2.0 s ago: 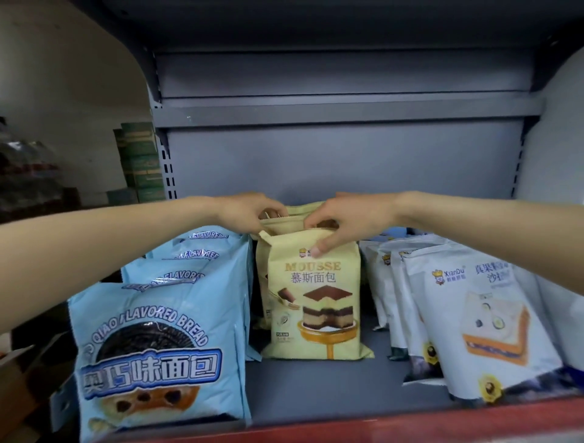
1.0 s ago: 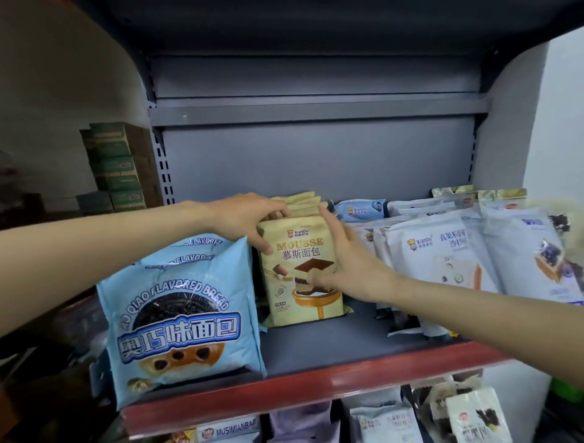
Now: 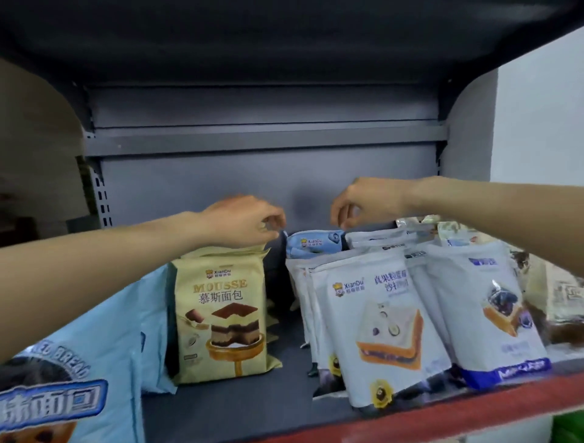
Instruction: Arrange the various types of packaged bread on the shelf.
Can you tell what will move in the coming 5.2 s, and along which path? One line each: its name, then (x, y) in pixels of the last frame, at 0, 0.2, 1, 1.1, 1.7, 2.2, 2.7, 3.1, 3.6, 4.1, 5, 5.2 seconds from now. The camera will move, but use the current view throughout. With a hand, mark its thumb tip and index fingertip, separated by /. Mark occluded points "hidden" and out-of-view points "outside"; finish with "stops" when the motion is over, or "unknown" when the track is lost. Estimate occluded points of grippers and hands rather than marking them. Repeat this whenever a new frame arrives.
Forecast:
light blue XianDu toast bag: (314, 245) (314, 245) (314, 245) (314, 245) (307, 250) (306, 252) (307, 251) (310, 249) (310, 250) (320, 244) (333, 243) (333, 243)
white XianDu blueberry toast bag: (301, 272) (301, 272) (301, 272) (301, 272) (301, 272) (301, 272) (301, 272) (301, 272) (301, 272) (301, 272) (328, 259) (338, 252)
left hand: (277, 230)/(284, 226) (294, 235)/(295, 225) (292, 234)/(297, 233) (295, 239)/(299, 238) (290, 234)/(285, 237) (302, 257)/(292, 247) (301, 251)/(295, 243) (304, 252)/(302, 244) (291, 256)/(298, 240) (304, 256)/(301, 234) (301, 263)/(310, 247) (308, 246)/(317, 232)
right hand: (344, 222)/(334, 224) (342, 230)/(331, 226) (322, 236)/(319, 230) (321, 238)/(320, 232) (316, 226)/(311, 228) (338, 251)/(340, 252) (326, 218)/(324, 220) (333, 231)/(336, 231) (325, 252)/(327, 233) (338, 236)/(344, 230) (347, 235)/(346, 237) (345, 244)/(348, 234)

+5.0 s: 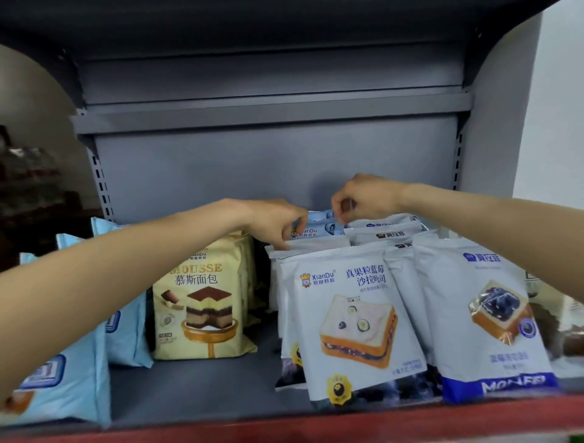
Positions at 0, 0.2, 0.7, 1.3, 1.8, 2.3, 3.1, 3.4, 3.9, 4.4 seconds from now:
white XianDu blueberry toast bag: (354, 324) (354, 324) (353, 323) (351, 321) (311, 319) (315, 323) (311, 315) (310, 310) (308, 312) (305, 311)
white XianDu blueberry toast bag: (310, 246) (318, 239) (296, 250) (317, 243) hidden hidden hidden hidden hidden hidden
left hand: (288, 248)/(299, 231) (295, 230)/(306, 216) (306, 237)/(302, 230) (286, 253)/(295, 256) (292, 243)/(289, 246) (299, 326)/(318, 236) (308, 322)/(260, 260) (300, 329)/(249, 255) (291, 346)/(258, 264) (335, 286)/(342, 253)
right hand: (339, 220)/(338, 221) (334, 229)/(339, 219) (343, 304)/(325, 262) (351, 312)/(347, 270) (312, 309)/(314, 247) (316, 353)/(358, 253) (311, 365)/(353, 254) unknown

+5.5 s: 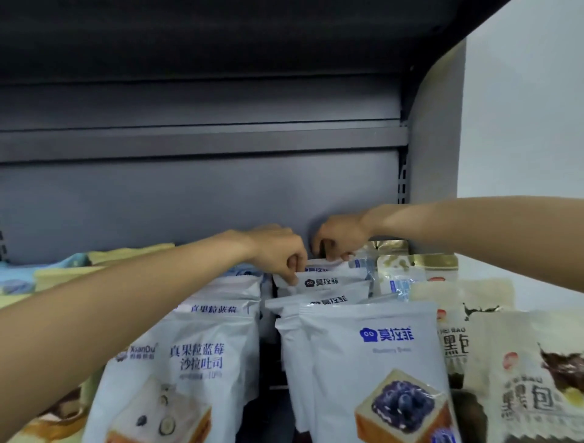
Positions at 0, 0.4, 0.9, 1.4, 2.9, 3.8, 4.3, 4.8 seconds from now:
white and blue Molafei bread bag: (381, 388) (381, 388) (381, 388) (381, 388) (386, 409) (324, 372) (323, 367) (310, 365)
white and blue Molafei bread bag: (294, 343) (294, 343) (294, 343) (294, 343) (298, 362) hidden hidden hidden
white and blue Molafei bread bag: (321, 266) (326, 264) (319, 265) (315, 254) (321, 249) hidden hidden hidden
left hand: (298, 281)/(299, 269) (298, 275)/(305, 268) (302, 295)/(301, 273) (303, 282)/(293, 259) (298, 272)/(300, 259) (298, 266)/(302, 267) (292, 373)/(312, 275) (281, 366)/(304, 274)
right hand: (332, 255)/(320, 255) (322, 257)/(326, 261) (332, 263)/(339, 259) (329, 236)/(328, 243) (361, 371)/(331, 330) (305, 354)/(292, 257) (305, 434)/(362, 309) outside/(343, 306)

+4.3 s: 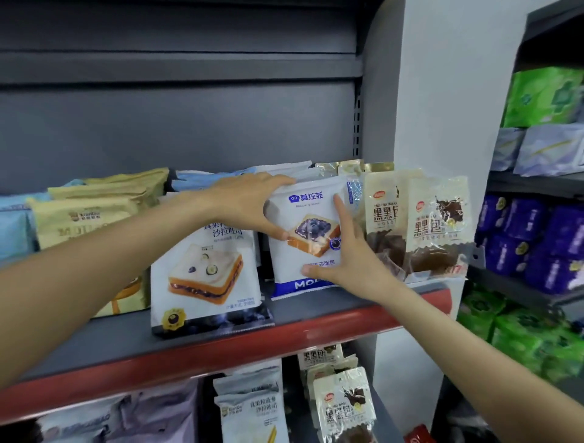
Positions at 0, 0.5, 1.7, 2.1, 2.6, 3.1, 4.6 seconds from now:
white and blue Molafei bread bag: (308, 236) (298, 236) (295, 247) stops
cream chocolate bun packet: (436, 228) (436, 228) (436, 228) (436, 228) (436, 228) (413, 240) (394, 252)
cream chocolate bun packet: (387, 219) (387, 219) (387, 219) (387, 219) (368, 215) (364, 214) (354, 191)
gold-topped clear bread packet: (354, 187) (354, 187) (338, 205) (348, 204) (371, 165) (371, 165) (355, 171)
left hand: (290, 236)/(296, 176) (281, 235)/(290, 176) (334, 178)/(335, 168) (371, 165)/(365, 156) (362, 201)/(359, 191) (365, 196)/(371, 189) (339, 171)/(340, 169)
right hand: (301, 269)/(334, 191) (300, 272)/(322, 187) (368, 167)/(358, 167) (414, 158)/(398, 166) (390, 186)/(388, 188) (432, 216)/(419, 197) (361, 158)/(353, 167)

